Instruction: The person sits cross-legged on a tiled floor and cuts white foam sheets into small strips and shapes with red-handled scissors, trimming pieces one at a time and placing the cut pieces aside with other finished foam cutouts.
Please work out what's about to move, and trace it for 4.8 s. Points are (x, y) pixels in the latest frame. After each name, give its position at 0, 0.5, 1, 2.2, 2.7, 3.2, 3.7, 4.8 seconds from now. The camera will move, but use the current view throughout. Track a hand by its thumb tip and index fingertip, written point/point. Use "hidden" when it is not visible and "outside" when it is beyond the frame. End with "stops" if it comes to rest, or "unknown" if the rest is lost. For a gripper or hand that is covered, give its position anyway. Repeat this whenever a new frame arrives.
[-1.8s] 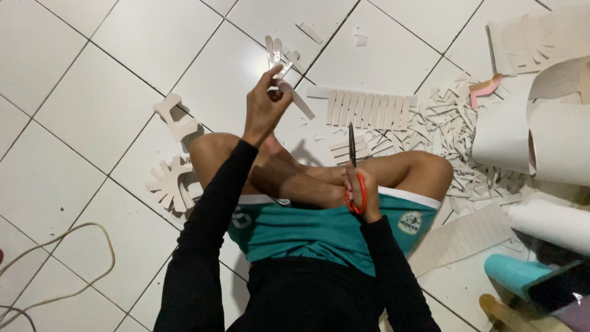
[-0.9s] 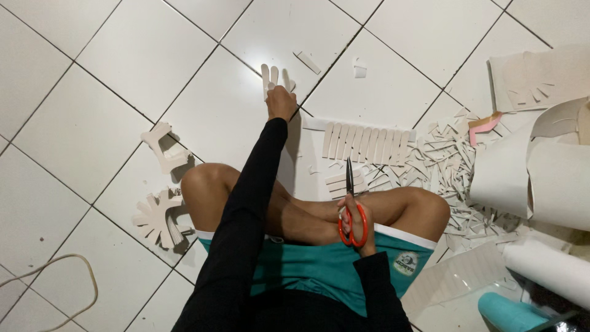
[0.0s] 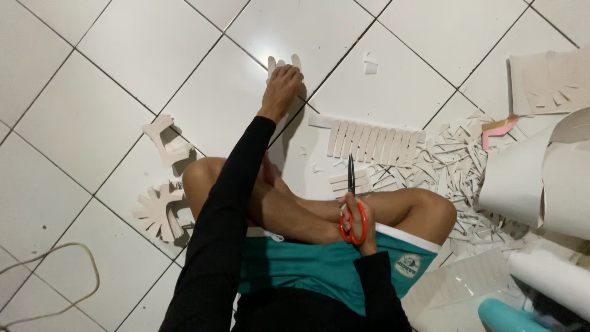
red-handled scissors: (352, 200) (372, 221) (353, 260) (355, 280) (353, 275) (353, 273) (353, 267) (345, 258)
short comb-cut foam piece: (346, 183) (355, 184) (342, 193) (355, 254) hidden hidden hidden hidden
rounded white foam strip: (298, 68) (299, 87) stops
rounded white foam strip: hidden hidden hidden (334, 290) (338, 300) (322, 277) (320, 273) (326, 224)
left hand: (297, 79)/(302, 72) (355, 183)/(361, 173) (334, 196)/(337, 184) (334, 246)/(336, 224) (342, 255)/(339, 232) (330, 244)/(334, 219) (343, 250)/(342, 235) (326, 225)/(325, 198)
right hand: (350, 194)/(340, 204) (374, 221)/(357, 211) (348, 264)/(339, 261) (342, 285)/(344, 262) (339, 281)/(345, 253) (341, 278)/(338, 258) (341, 271)/(342, 245) (331, 261)/(336, 249)

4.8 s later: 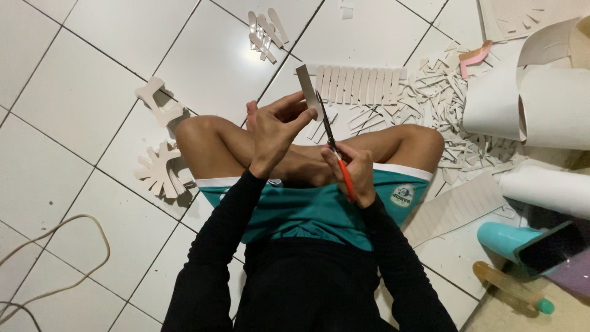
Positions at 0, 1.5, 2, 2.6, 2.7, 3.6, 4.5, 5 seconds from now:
red-handled scissors: (335, 149) (361, 143) (336, 154) (347, 154) (347, 153) (353, 150) (350, 141) (351, 144)
short comb-cut foam piece: hidden hidden (324, 106) (342, 131) (341, 128) hidden hidden hidden
rounded white foam strip: (309, 92) (265, 48) stops
rounded white foam strip: hidden hidden hidden hidden hidden (333, 146) (317, 125) (315, 101)
left hand: (312, 111)/(309, 91) (333, 108)/(328, 98) (315, 97)/(313, 80) (333, 116)/(333, 102) (333, 115)/(331, 101) (340, 125)/(338, 112) (340, 121)/(336, 111) (336, 113)/(323, 96)
right hand: (322, 149)/(327, 147) (367, 135)/(348, 147) (327, 156)/(329, 147) (340, 152)/(336, 148) (343, 152)/(340, 145) (341, 149)/(344, 137) (339, 139)/(339, 129) (339, 141)/(336, 138)

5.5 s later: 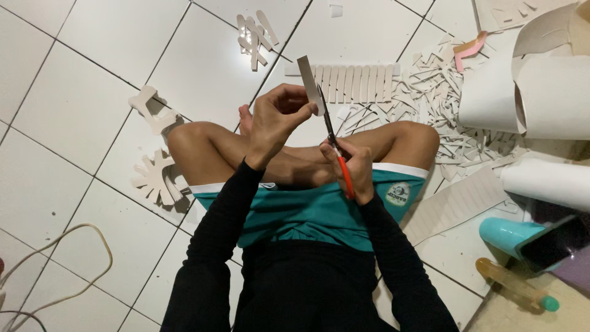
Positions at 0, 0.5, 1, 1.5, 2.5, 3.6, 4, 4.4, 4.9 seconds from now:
red-handled scissors: (335, 147) (346, 140) (349, 139) (372, 140) (341, 158) (339, 156) (336, 150) (333, 146) (331, 147)
short comb-cut foam piece: hidden hidden hidden hidden (331, 142) (315, 147) (304, 134) (299, 131) (293, 103)
rounded white foam strip: (311, 86) (306, 88) (272, 70) (243, 54) stops
left hand: (312, 106)/(311, 94) (299, 103)/(301, 92) (241, 28)/outside (350, 111)/(345, 103) (325, 125)/(325, 111) (322, 129)/(318, 116) (324, 136)/(316, 104) (319, 125)/(317, 113) (309, 116)/(299, 100)
right hand: (321, 145)/(326, 144) (333, 136)/(331, 144) (352, 134)/(335, 147) (376, 138)/(355, 138) (331, 157)/(328, 144) (325, 156)/(327, 149) (323, 150)/(325, 140) (319, 143)/(321, 133) (316, 147)/(318, 144)

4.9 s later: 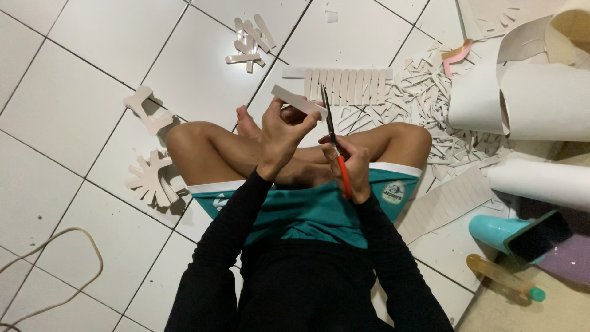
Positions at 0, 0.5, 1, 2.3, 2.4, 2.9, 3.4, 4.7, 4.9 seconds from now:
red-handled scissors: (335, 144) (332, 148) (333, 147) (382, 122) (390, 125) (383, 118) (359, 137) (386, 148) (390, 145)
long comb-cut foam sheet: (344, 85) (344, 85) (344, 85) (344, 85) (343, 82) (328, 82) (304, 136) (293, 102) (293, 102)
short comb-cut foam piece: (299, 101) (306, 88) (304, 85) hidden hidden hidden hidden hidden hidden
rounded white foam strip: hidden hidden hidden hidden hidden hidden (375, 108) (389, 91) (378, 99)
left hand: (315, 114)/(304, 99) (310, 107)/(309, 92) (304, 105)/(303, 89) (348, 61)/(349, 47) (367, 63)/(370, 47) (370, 52)/(366, 47) (347, 96)/(342, 96) (382, 91)/(395, 74) (386, 90)/(386, 79)
right hand: (322, 144)/(322, 141) (319, 146)/(324, 145) (321, 144)/(323, 153) (393, 120)/(367, 121) (403, 122)/(373, 122) (382, 113)/(366, 117) (353, 144)/(362, 128) (381, 144)/(373, 151) (385, 140)/(376, 147)

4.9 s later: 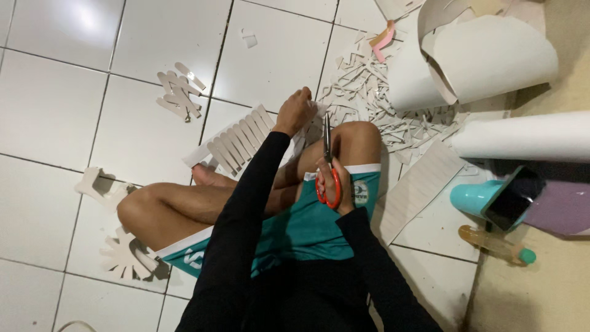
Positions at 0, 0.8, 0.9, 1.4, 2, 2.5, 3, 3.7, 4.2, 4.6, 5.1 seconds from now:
red-handled scissors: (328, 163) (274, 186) (273, 189) (282, 184) (269, 191) (272, 185) (261, 185) (265, 186) (263, 188) (263, 188) (283, 168)
rounded white foam strip: (311, 114) (249, 158) (252, 167) (249, 182) (251, 193) (234, 187) (227, 183) (213, 166) (211, 146) stops
left hand: (316, 104)/(311, 94) (233, 147)/(231, 138) (236, 153)/(235, 146) (238, 166)/(234, 152) (247, 175)/(245, 160) (248, 184)/(236, 159) (239, 170)/(240, 161) (232, 167)/(221, 154) (224, 164)/(221, 150) (222, 163)/(218, 145) (200, 152)/(187, 133)
right hand: (321, 161)/(317, 168) (266, 193)/(269, 171) (259, 193)/(266, 169) (269, 186)/(273, 182) (252, 197)/(260, 183) (256, 189)/(263, 178) (245, 193)/(251, 171) (248, 191)/(254, 183) (248, 194)/(257, 187) (248, 194)/(259, 186) (278, 163)/(278, 177)

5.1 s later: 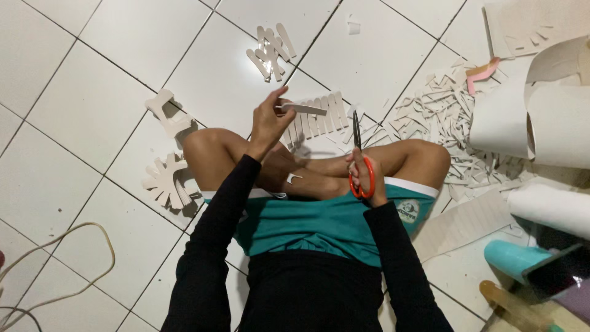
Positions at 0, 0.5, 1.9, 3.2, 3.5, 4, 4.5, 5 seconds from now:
red-handled scissors: (359, 155) (359, 149) (364, 156) (354, 176) (355, 173) (358, 175) (359, 168) (351, 171)
rounded white foam strip: (303, 108) (256, 59) hidden hidden hidden hidden hidden hidden
rounded white foam strip: hidden hidden (336, 127) (331, 169) (338, 170) (326, 159) (326, 150) (320, 122)
left hand: (292, 110)/(287, 88) (266, 70)/(251, 51) (333, 111)/(335, 98) (332, 149)/(330, 136) (341, 150)/(339, 139) (329, 139)/(334, 125) (347, 149)/(346, 137) (335, 141)/(324, 126)
right hand: (358, 149)/(348, 162) (356, 142)/(347, 154) (360, 149)/(350, 157) (342, 182)/(342, 162) (342, 177)/(345, 157) (346, 176)/(343, 167) (350, 169)/(345, 154) (340, 172)/(337, 168)

